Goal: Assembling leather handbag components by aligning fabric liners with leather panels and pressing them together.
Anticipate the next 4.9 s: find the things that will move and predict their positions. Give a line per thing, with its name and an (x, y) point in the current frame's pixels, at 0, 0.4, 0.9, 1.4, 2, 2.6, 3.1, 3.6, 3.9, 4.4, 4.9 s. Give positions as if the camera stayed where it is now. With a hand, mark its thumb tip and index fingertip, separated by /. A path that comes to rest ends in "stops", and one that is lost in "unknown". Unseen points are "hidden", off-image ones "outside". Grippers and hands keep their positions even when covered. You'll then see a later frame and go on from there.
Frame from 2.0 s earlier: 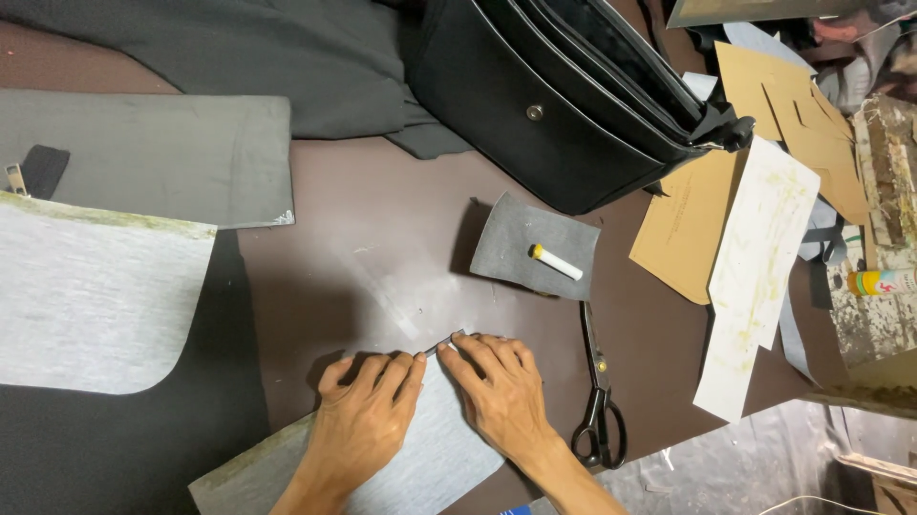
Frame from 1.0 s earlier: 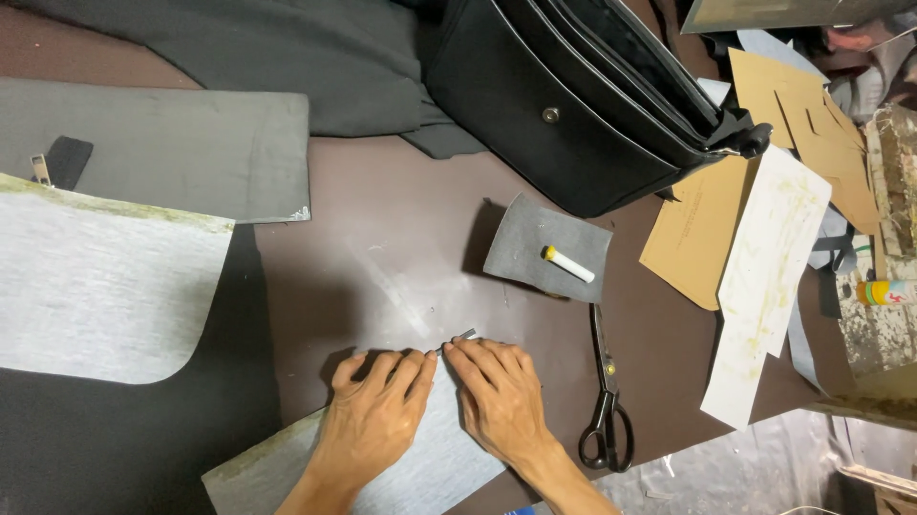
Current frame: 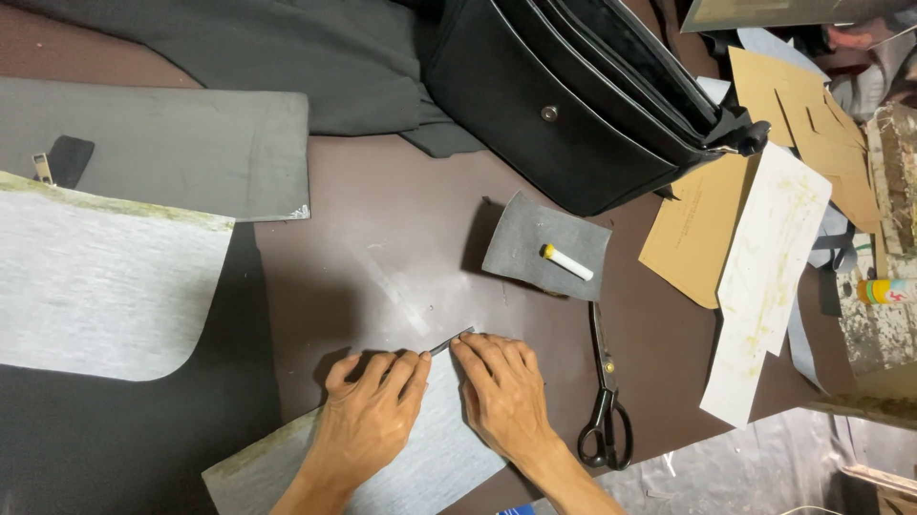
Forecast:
light gray fabric-lined panel with dark folded edge: (381, 452) (380, 453) (379, 455) (379, 455) (379, 457) (379, 456) (380, 455) (431, 466) stops
left hand: (408, 378)/(421, 359) (405, 381)/(420, 358) (402, 384)/(416, 361) (399, 387)/(417, 359) (390, 391)/(406, 367) (395, 390)/(403, 368) (387, 388)/(403, 372) (427, 406)/(443, 376) (440, 403)/(446, 377) stops
right hand: (470, 362)/(455, 343) (467, 359)/(447, 345) (477, 363)/(443, 349) (456, 369)/(434, 352) (459, 371)/(434, 354) (463, 375)/(429, 354) (474, 397)/(504, 356) (529, 371)/(533, 344) (500, 389)/(473, 354) (498, 382)/(473, 348) (491, 388)/(464, 360)

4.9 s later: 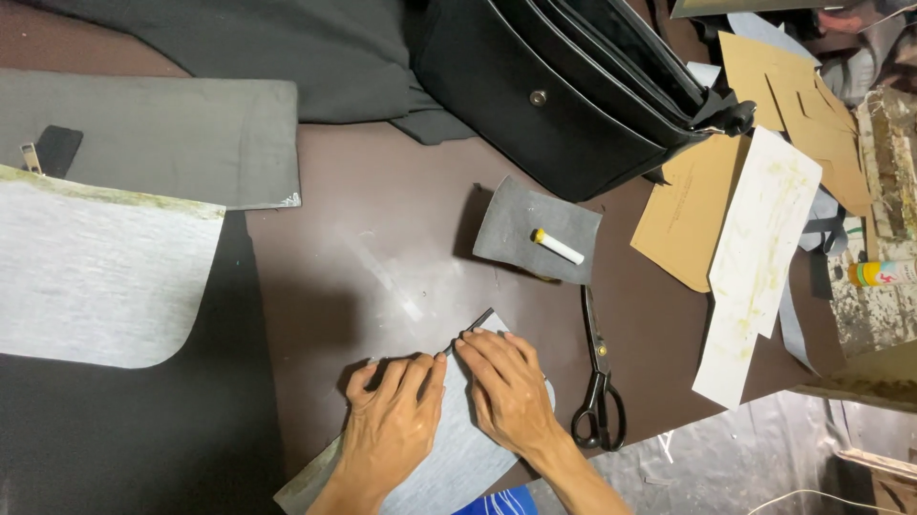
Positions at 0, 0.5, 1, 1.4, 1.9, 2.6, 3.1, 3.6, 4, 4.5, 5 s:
light gray fabric-lined panel with dark folded edge: (427, 449) (427, 449) (427, 451) (427, 450) (427, 450) (426, 450) (425, 453) (426, 454) (427, 454) (429, 452) (449, 427)
left hand: (436, 384)/(441, 360) (427, 390)/(438, 364) (430, 396)/(431, 368) (430, 396)/(431, 369) (429, 396)/(431, 370) (421, 403)/(420, 380) (416, 408)/(415, 384) (416, 408)/(415, 384) (399, 409)/(415, 383) (401, 392)/(422, 376) (416, 383)/(441, 365)
right hand: (486, 373)/(458, 344) (486, 372)/(456, 346) (482, 373)/(457, 346) (477, 371)/(454, 347) (459, 370)/(446, 355) (456, 366)/(440, 357) (453, 370)/(438, 362) (453, 373)/(436, 364) (452, 375)/(433, 368) (470, 374)/(452, 364) (475, 356)/(455, 345)

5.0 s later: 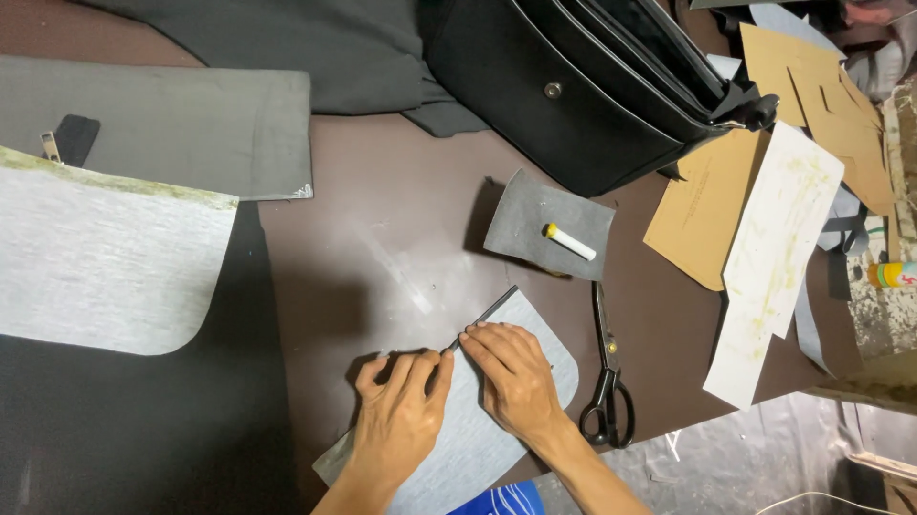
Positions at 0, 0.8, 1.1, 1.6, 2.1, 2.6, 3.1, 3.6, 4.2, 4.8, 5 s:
light gray fabric-lined panel with dark folded edge: (456, 421) (455, 421) (455, 421) (455, 420) (454, 421) (452, 422) (452, 423) (451, 423) (478, 404) stops
left hand: (424, 376)/(448, 359) (410, 389)/(432, 369) (410, 390)/(431, 370) (407, 392)/(431, 370) (399, 398)/(422, 378) (397, 401)/(416, 384) (395, 402)/(417, 384) (395, 402)/(417, 384) (427, 375)/(445, 367) (403, 406)/(428, 382) (406, 402)/(427, 382)
right hand: (482, 350)/(463, 339) (477, 350)/(458, 343) (478, 354)/(454, 348) (468, 358)/(450, 353) (469, 359)/(448, 354) (468, 358)/(443, 356) (458, 364)/(438, 361) (452, 372)/(431, 367) (488, 364)/(464, 353) (476, 357)/(456, 349) (476, 357)/(457, 350)

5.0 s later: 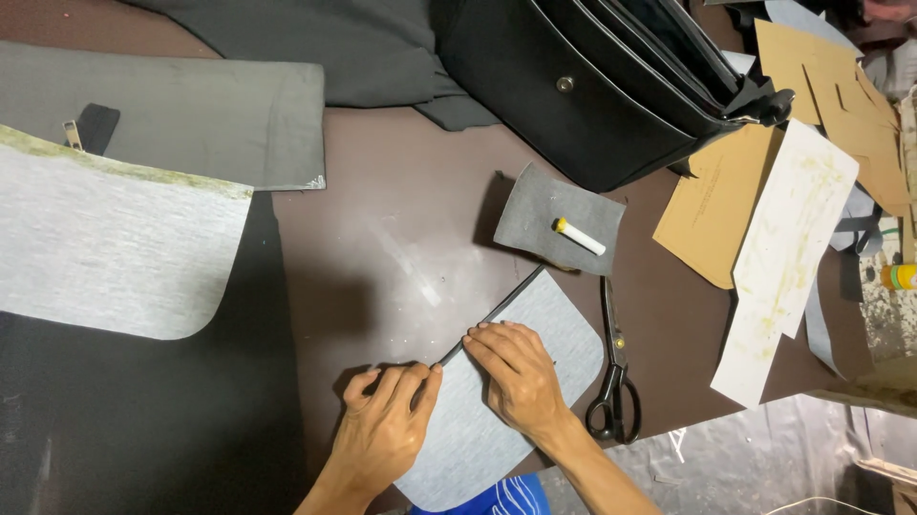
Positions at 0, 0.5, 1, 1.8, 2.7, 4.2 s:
left hand: (415, 392)/(436, 372) (413, 393)/(434, 374) (412, 392)/(435, 374) (411, 392)/(434, 373) (399, 408)/(418, 391) (395, 421)/(409, 403)
right hand: (484, 349)/(466, 341) (485, 351)/(463, 348) (479, 354)/(458, 351) (471, 367)/(447, 361) (464, 369)/(442, 365) (453, 375)/(431, 376)

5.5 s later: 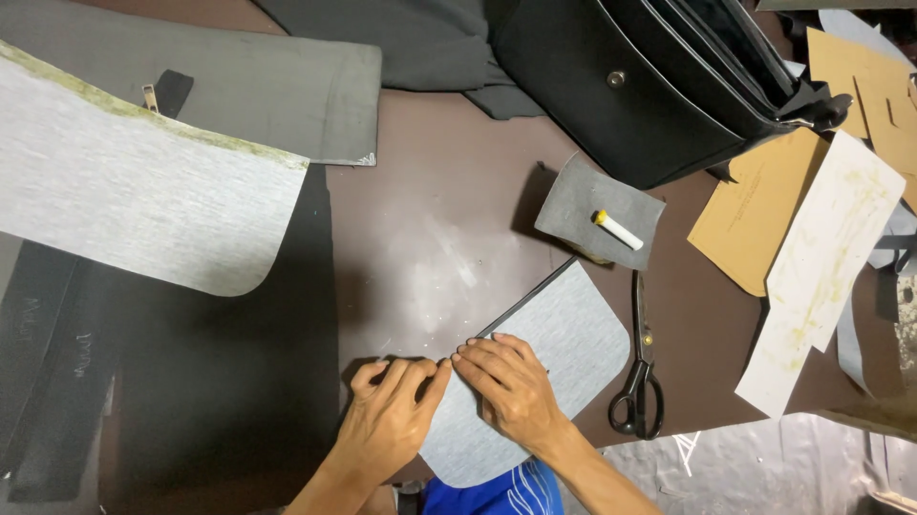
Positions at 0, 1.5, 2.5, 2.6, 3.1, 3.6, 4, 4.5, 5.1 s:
left hand: (427, 380)/(445, 367) (408, 401)/(425, 387) (389, 415)/(405, 406) (389, 416)/(405, 409) (394, 405)/(411, 404) (401, 399)/(422, 390) (400, 399)/(417, 399) (397, 402)/(415, 400) (382, 415)/(401, 412)
right hand: (471, 366)/(455, 359) (469, 371)/(447, 368) (461, 379)/(439, 376) (461, 379)/(439, 378) (454, 384)/(438, 380) (456, 387)/(437, 381) (455, 385)/(440, 380) (456, 389)/(430, 383) (454, 391)/(425, 386)

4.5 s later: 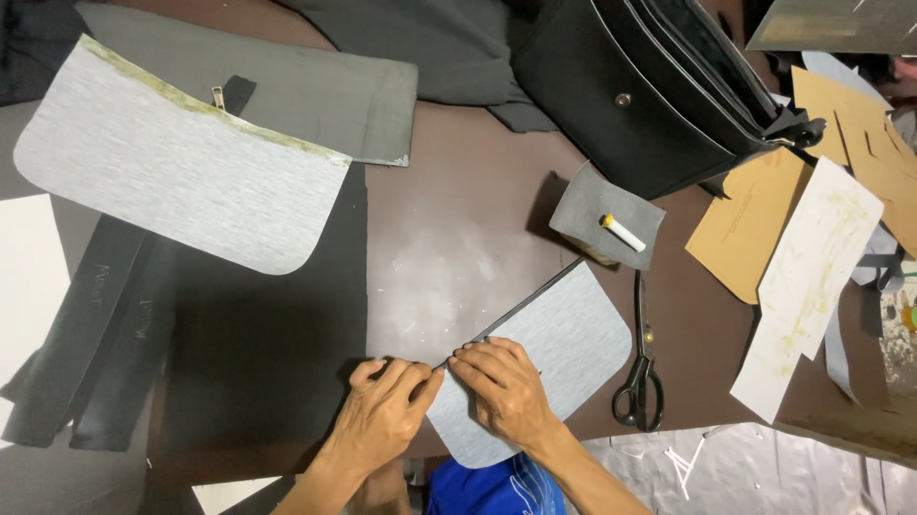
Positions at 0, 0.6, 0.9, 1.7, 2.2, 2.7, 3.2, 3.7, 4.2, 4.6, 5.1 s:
left hand: (422, 378)/(439, 376) (408, 390)/(425, 387) (406, 389)/(424, 386) (401, 396)/(420, 391) (398, 398)/(416, 392) (393, 405)/(411, 396) (385, 404)/(408, 398) (385, 405)/(407, 397) (372, 406)/(390, 405) (363, 416)/(387, 411) (404, 407)/(404, 390)
right hand: (475, 369)/(452, 361) (473, 370)/(448, 364) (466, 373)/(444, 367) (455, 380)/(437, 373) (448, 387)/(428, 379) (449, 384)/(430, 380) (440, 393)/(421, 384) (431, 401)/(418, 386) (436, 401)/(418, 388) (428, 404)/(415, 389) (481, 399)/(469, 379)

